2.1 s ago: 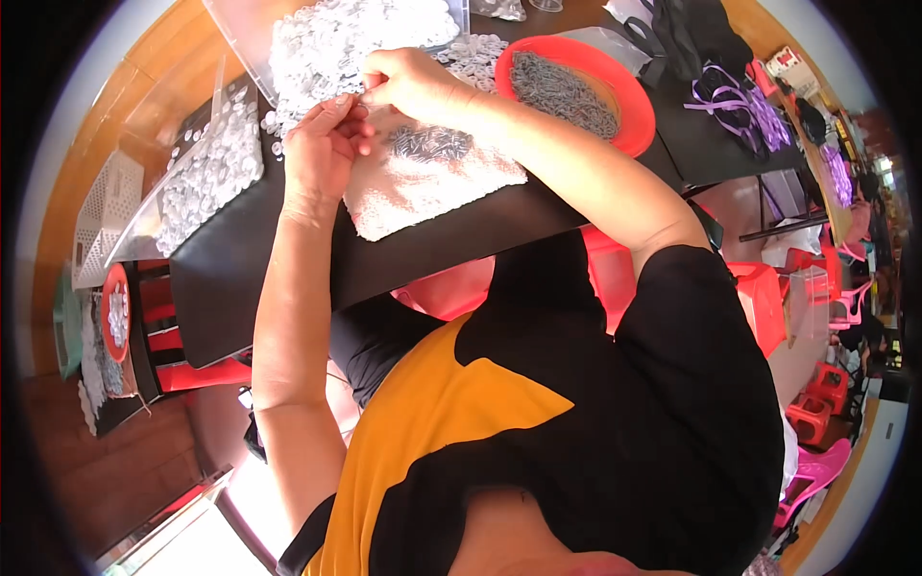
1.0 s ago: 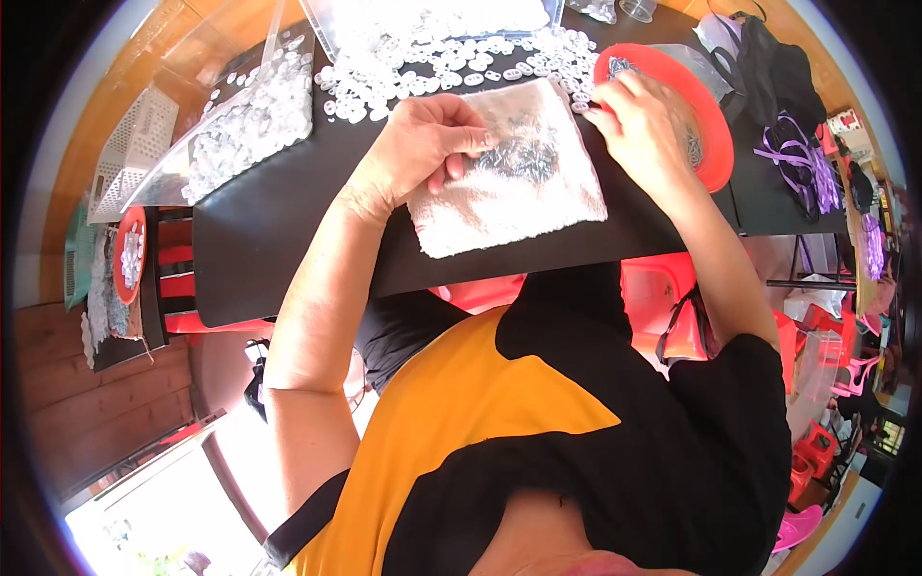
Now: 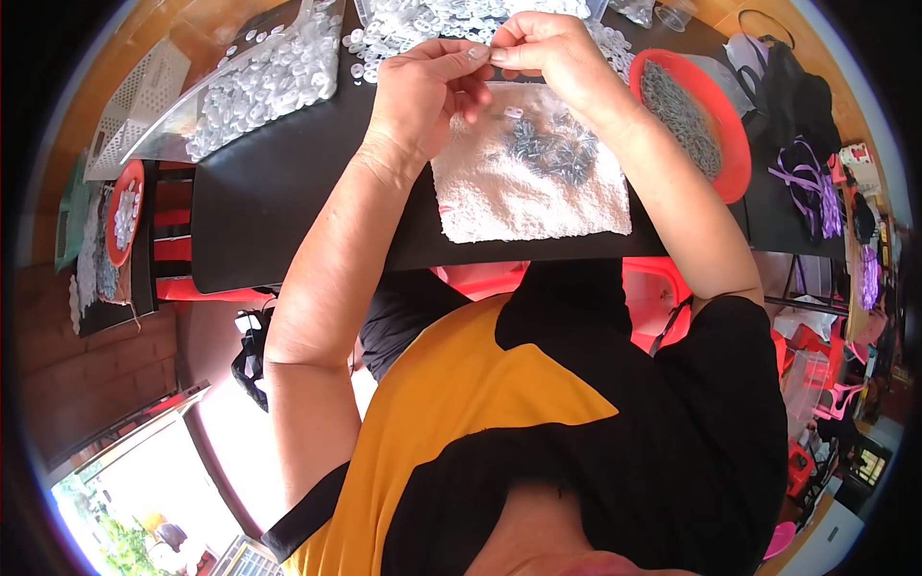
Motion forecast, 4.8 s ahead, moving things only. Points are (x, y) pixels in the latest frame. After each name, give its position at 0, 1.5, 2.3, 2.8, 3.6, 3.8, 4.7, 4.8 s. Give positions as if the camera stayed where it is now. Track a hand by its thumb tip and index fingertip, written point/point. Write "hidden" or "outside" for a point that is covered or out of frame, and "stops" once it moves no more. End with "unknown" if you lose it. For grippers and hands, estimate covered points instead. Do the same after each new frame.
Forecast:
left hand: (477, 50)/(484, 56) (489, 54)/(492, 56) (491, 68)/(493, 67) (467, 53)/(470, 54) (490, 67)/(489, 70) (485, 62)/(485, 65) (413, 39)/(417, 41) (392, 34)/(398, 34)
right hand: (497, 54)/(493, 52) (515, 56)/(518, 51) (512, 62)/(504, 53) (525, 91)/(525, 86) (522, 56)/(518, 50) (518, 59)/(520, 52) (502, 61)/(500, 55) (487, 53)/(483, 48)

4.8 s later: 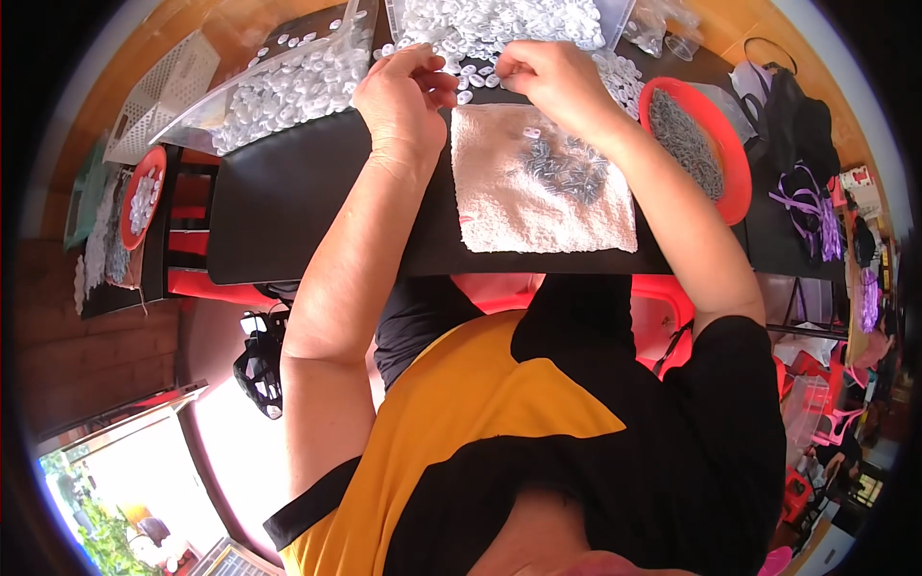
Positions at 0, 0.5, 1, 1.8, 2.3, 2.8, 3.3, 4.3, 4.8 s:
small clear plastic insert: hidden hidden hidden (517, 85) (519, 85) (528, 88) (532, 94) (548, 118) (549, 116)
white oval plastic shell: hidden hidden (548, 103) (524, 83) (551, 124) (556, 82) (548, 85) (542, 98) (544, 103)
left hand: (424, 53)/(429, 54) (421, 44)/(425, 44) (483, 63)/(489, 68) (516, 86)/(517, 92) (511, 84)/(511, 91) (517, 85)/(519, 91) (527, 92)/(523, 96) (545, 110)/(541, 86) (556, 118)/(545, 90)
right hand: (509, 78)/(506, 72) (484, 92)/(474, 89) (560, 105)/(562, 96) (528, 79)/(525, 79) (564, 120)/(561, 116) (566, 82)/(561, 81) (559, 83)/(551, 84) (558, 91)/(545, 96) (559, 91)/(549, 114)

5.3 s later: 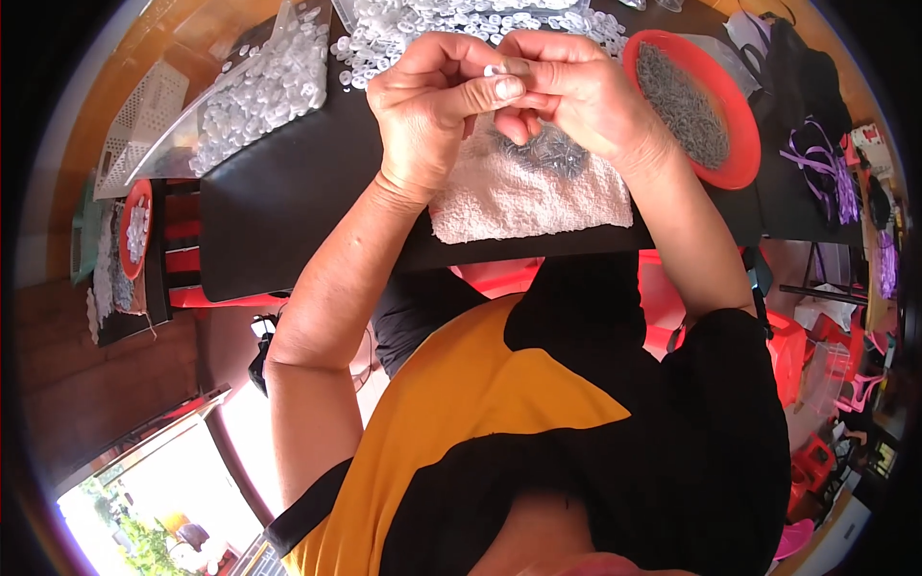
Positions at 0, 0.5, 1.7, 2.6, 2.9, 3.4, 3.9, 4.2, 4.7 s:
small clear plastic insert: hidden hidden (491, 58) (495, 76) (496, 79) (495, 77) (499, 77) (497, 73) (494, 67)
left hand: (516, 77)/(498, 62) (421, 33)/(424, 35) (492, 60)/(508, 85) (490, 73)/(493, 77) (491, 74)/(493, 76) (488, 71)/(492, 76) (491, 73)/(494, 76) (487, 69)/(491, 74) (483, 65)/(491, 69)
right hand: (516, 60)/(501, 88) outside (515, 60)/(511, 52) (579, 95)/(574, 94) (574, 103)/(572, 99) (576, 95)/(571, 92) (541, 83)/(542, 79) (514, 73)/(515, 70) (504, 64)/(505, 58)

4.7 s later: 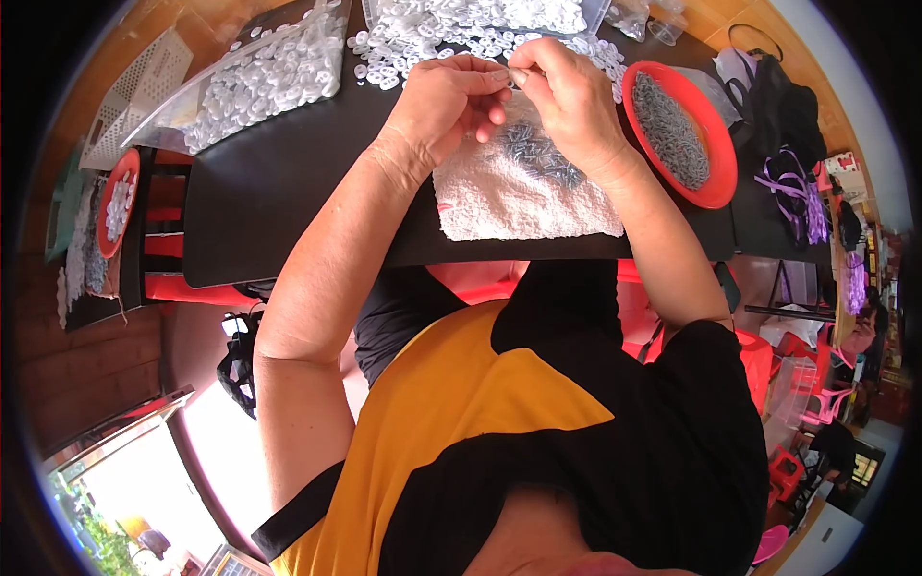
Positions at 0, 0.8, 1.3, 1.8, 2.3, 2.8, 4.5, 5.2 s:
small clear plastic insert: (511, 76) (507, 69) (510, 68) (504, 74) (497, 82) hidden hidden (495, 62)
left hand: (500, 73)/(506, 78) (494, 65)/(504, 71) (503, 67)/(508, 72) (499, 72)/(497, 73) (493, 80)/(491, 83) (478, 81)/(475, 95) (464, 53)/(468, 60) (483, 58)/(486, 61)
right hand: (522, 75)/(524, 69) (530, 71)/(531, 60) (525, 70)/(529, 61) (517, 77)/(512, 72) (506, 86)/(506, 84) (485, 88)/(490, 85) (516, 56)/(522, 53) (521, 54)/(509, 56)

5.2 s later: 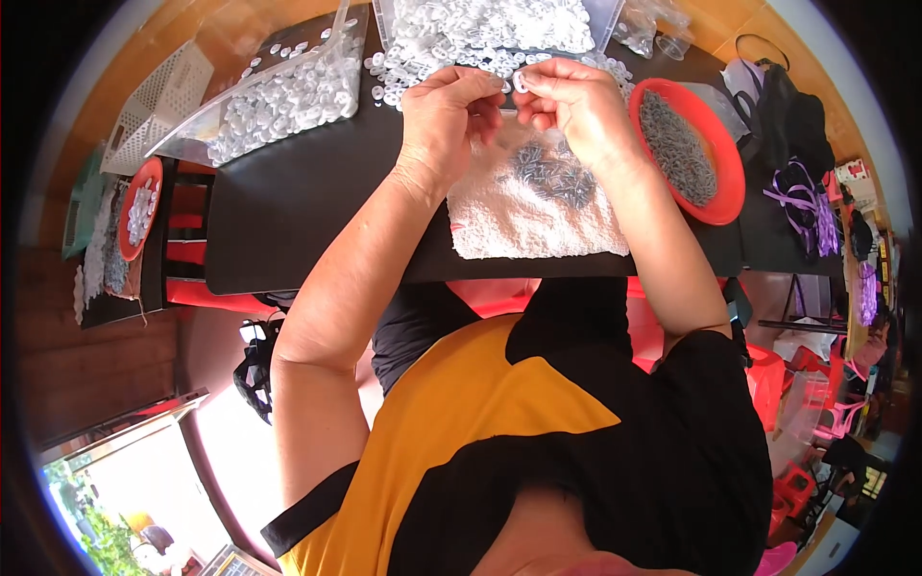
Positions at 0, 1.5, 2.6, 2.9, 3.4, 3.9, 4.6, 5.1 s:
small clear plastic insert: (504, 85) (528, 112) hidden hidden hidden hidden hidden hidden
white oval plastic shell: (520, 81) (521, 93) (518, 97) (529, 50) hidden hidden hidden hidden
left hand: (493, 81)/(496, 84) (531, 111)/(524, 84) (534, 109)/(520, 96) (511, 65)/(495, 48) (442, 69)/(443, 68) (462, 75)/(464, 73) stops
right hand: (529, 76)/(518, 77) (540, 82)/(531, 99) (544, 89)/(520, 111) (546, 43)/(533, 68) outside (505, 89)/(505, 77) (499, 89)/(501, 77) (502, 78)/(500, 78)

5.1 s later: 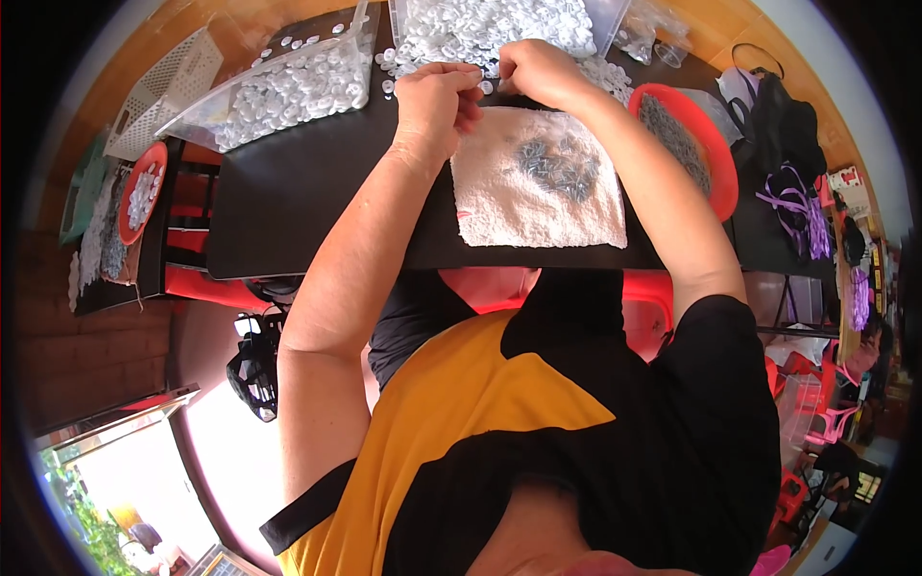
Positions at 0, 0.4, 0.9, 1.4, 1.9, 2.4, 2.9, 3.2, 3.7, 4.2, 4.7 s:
small clear plastic insert: hidden (510, 76) (511, 100) (509, 98) (510, 100) (509, 100) (510, 100) (516, 95) (522, 93) (523, 96) (524, 101)
small metal spring: hidden hidden hidden hidden hidden hidden (579, 114) (553, 92) (530, 91) (529, 95) (528, 99)
left hand: (476, 74)/(477, 76) (501, 71)/(506, 85) (508, 97)/(506, 98) (506, 97)/(508, 95) (506, 100)/(509, 97) (509, 101)/(509, 99) (508, 100)/(510, 99) (511, 91)/(514, 93) (515, 90)/(519, 89) (518, 92)/(521, 92) (520, 99)/(521, 99)
right hand: (507, 78)/(505, 78) (506, 79)/(508, 75) (581, 132)/(568, 131) (585, 128)/(575, 123) (587, 132)/(576, 127) (587, 121)/(582, 116) (588, 114)/(587, 107) (562, 96)/(561, 90) (538, 94)/(532, 85) stops

